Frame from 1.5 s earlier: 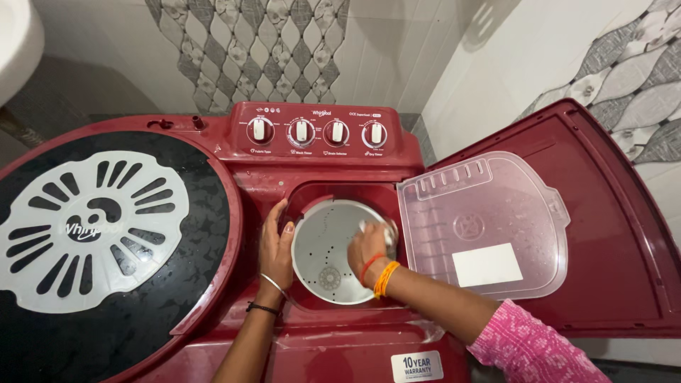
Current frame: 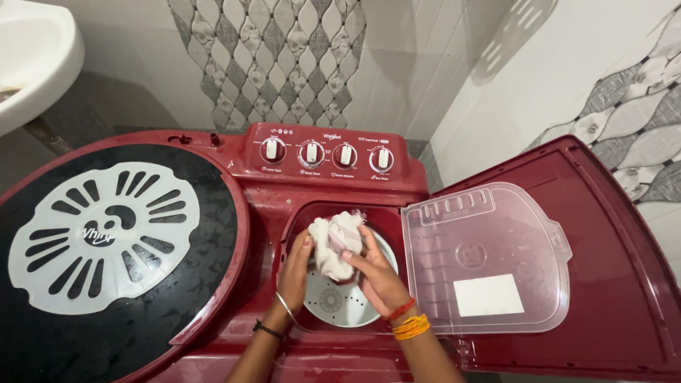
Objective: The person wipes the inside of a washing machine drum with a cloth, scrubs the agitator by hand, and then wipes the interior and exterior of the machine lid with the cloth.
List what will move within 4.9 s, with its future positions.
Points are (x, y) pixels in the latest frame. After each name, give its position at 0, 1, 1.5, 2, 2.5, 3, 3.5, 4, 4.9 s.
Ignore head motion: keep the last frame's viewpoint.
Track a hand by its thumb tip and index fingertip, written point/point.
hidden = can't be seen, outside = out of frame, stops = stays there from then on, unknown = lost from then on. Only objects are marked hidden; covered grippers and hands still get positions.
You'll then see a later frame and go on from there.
crumpled white cloth: (337, 245) (363, 221) (301, 232) (369, 259) (356, 213) (394, 259) (301, 282) (313, 219) (303, 244)
left hand: (306, 240)/(317, 226) (320, 250)/(291, 225) (275, 242)/(271, 221) (272, 241)/(270, 221) (280, 243)/(278, 223) (281, 244)/(279, 224) (280, 248)/(279, 226) (276, 245)/(277, 225) (283, 245)/(282, 224)
right hand: (349, 254)/(351, 225) (357, 224)/(377, 211) (304, 257)/(293, 226) (371, 285)/(359, 284) (352, 241)/(341, 219) (376, 274)/(382, 259) (299, 276)/(304, 286) (306, 232)/(318, 209) (307, 253)/(304, 235)

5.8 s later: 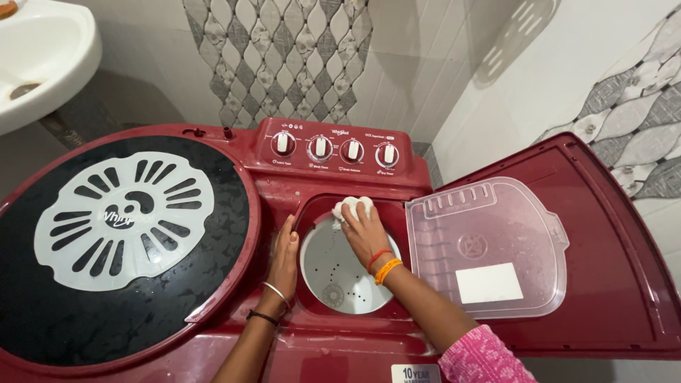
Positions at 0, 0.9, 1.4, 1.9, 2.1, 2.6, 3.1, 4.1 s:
crumpled white cloth: (352, 210) (312, 253) (316, 217) (353, 300) (386, 250) (354, 210) (401, 273) (305, 247)
right hand: (350, 231)/(344, 219) (314, 263)/(312, 263) (314, 230)/(311, 207) (368, 293)/(339, 302) (379, 284)/(376, 279) (357, 238)/(352, 222) (378, 285)/(383, 278) (310, 266)/(300, 247)

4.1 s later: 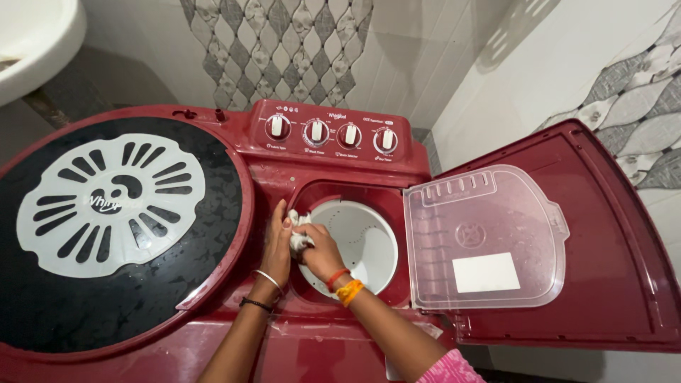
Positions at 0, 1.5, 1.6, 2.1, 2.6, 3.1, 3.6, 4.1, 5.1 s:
crumpled white cloth: (300, 233) (391, 284) (351, 293) (311, 205) (381, 242) (397, 272) (315, 230) (289, 220) (137, 282)
left hand: (285, 222)/(281, 203) (288, 224)/(288, 203) (289, 225)/(289, 203) (288, 226)/(285, 206) (287, 226)/(285, 205) (289, 227)/(287, 205) (289, 228)/(285, 203) (243, 231)/(257, 205) (40, 348)/(44, 318)
right hand: (305, 251)/(295, 232) (350, 284)/(354, 286) (337, 278)/(345, 287) (318, 219)/(312, 198) (379, 259)/(378, 259) (371, 276)/(377, 275) (316, 247)/(312, 224) (283, 251)/(283, 211) (65, 349)/(42, 321)

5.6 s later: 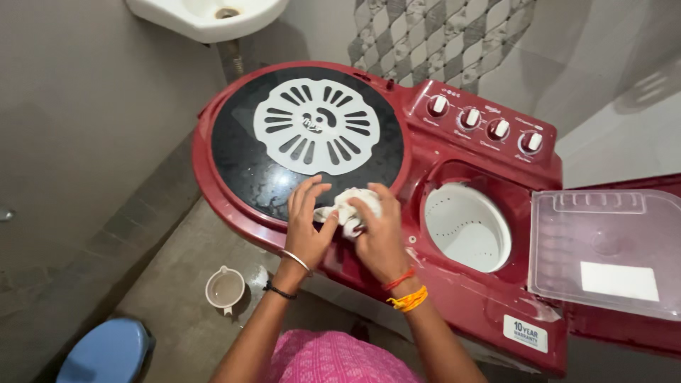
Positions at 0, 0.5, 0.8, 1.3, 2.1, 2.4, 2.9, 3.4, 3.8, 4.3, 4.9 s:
crumpled white cloth: (352, 211) (349, 239) (357, 238) (357, 238) (357, 238) (357, 238) (357, 238) (357, 238) (357, 238) (357, 238) (338, 188)
left hand: (334, 216)/(327, 188) (331, 214)/(335, 191) (329, 200)/(330, 179) (305, 145)/(293, 132) (278, 126)/(254, 121) (273, 123)/(254, 117) (280, 129)/(262, 115) (277, 133)/(260, 119) (275, 140)/(256, 130) (282, 152)/(258, 133) (294, 155)/(265, 134)
right hand: (368, 227)/(354, 199) (368, 274)/(343, 235) (358, 217)/(350, 204) (346, 152)/(348, 125) (343, 154)/(350, 127) (344, 154)/(351, 127) (344, 154)/(351, 126) (344, 155)/(349, 127) (349, 156)/(355, 135) (346, 234)/(341, 197) (352, 204)/(350, 163)

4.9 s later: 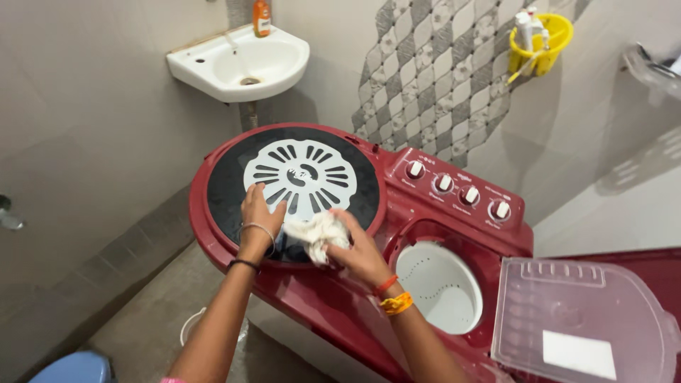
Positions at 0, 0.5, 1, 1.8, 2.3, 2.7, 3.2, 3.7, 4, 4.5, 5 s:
crumpled white cloth: (320, 236) (217, 212) (155, 282) (188, 348) (184, 348) (200, 340) stops
left hand: (284, 203)/(261, 183) (189, 230)/(180, 218) (135, 294)/(138, 286) (180, 353)/(175, 347) (172, 349)/(171, 341) (148, 329)/(150, 318) (128, 290)/(132, 276) (139, 262)/(160, 252) (204, 255)/(209, 246) (270, 218)/(265, 207) (267, 199)/(250, 188)
right hand: (326, 250)/(329, 213) (209, 225)/(230, 192) (142, 287)/(154, 257) (187, 351)/(188, 331) (181, 339)/(175, 334) (159, 333)/(159, 320) (146, 289)/(147, 272) (164, 264)/(158, 245) (222, 257)/(214, 241) (321, 213)/(315, 198) (321, 207)/(323, 191)

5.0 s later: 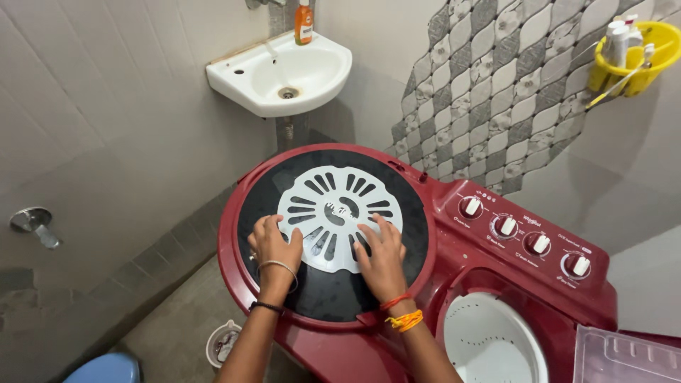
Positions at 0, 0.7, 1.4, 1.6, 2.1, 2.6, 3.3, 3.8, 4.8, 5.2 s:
white slotted plastic spin cap disc: (339, 215) (345, 222) (341, 214) (355, 212) (444, 243) (509, 286) (609, 354) (611, 374) (569, 348) (559, 350)
left hand: (298, 232)/(281, 219) (295, 211)/(279, 206) (290, 200)/(292, 186) (302, 194)/(305, 179) (387, 212)/(394, 194) (470, 243)/(469, 228) (629, 312)/(603, 254) (564, 251)/(551, 249) (527, 245)/(517, 200) (513, 302)/(512, 283)
right hand: (356, 247)/(360, 228) (392, 227)/(408, 215) (394, 227)/(406, 215) (414, 229)/(429, 215) (495, 287)/(520, 272) (588, 330)/(588, 327) outside outside outside/(655, 371) outside/(644, 373)

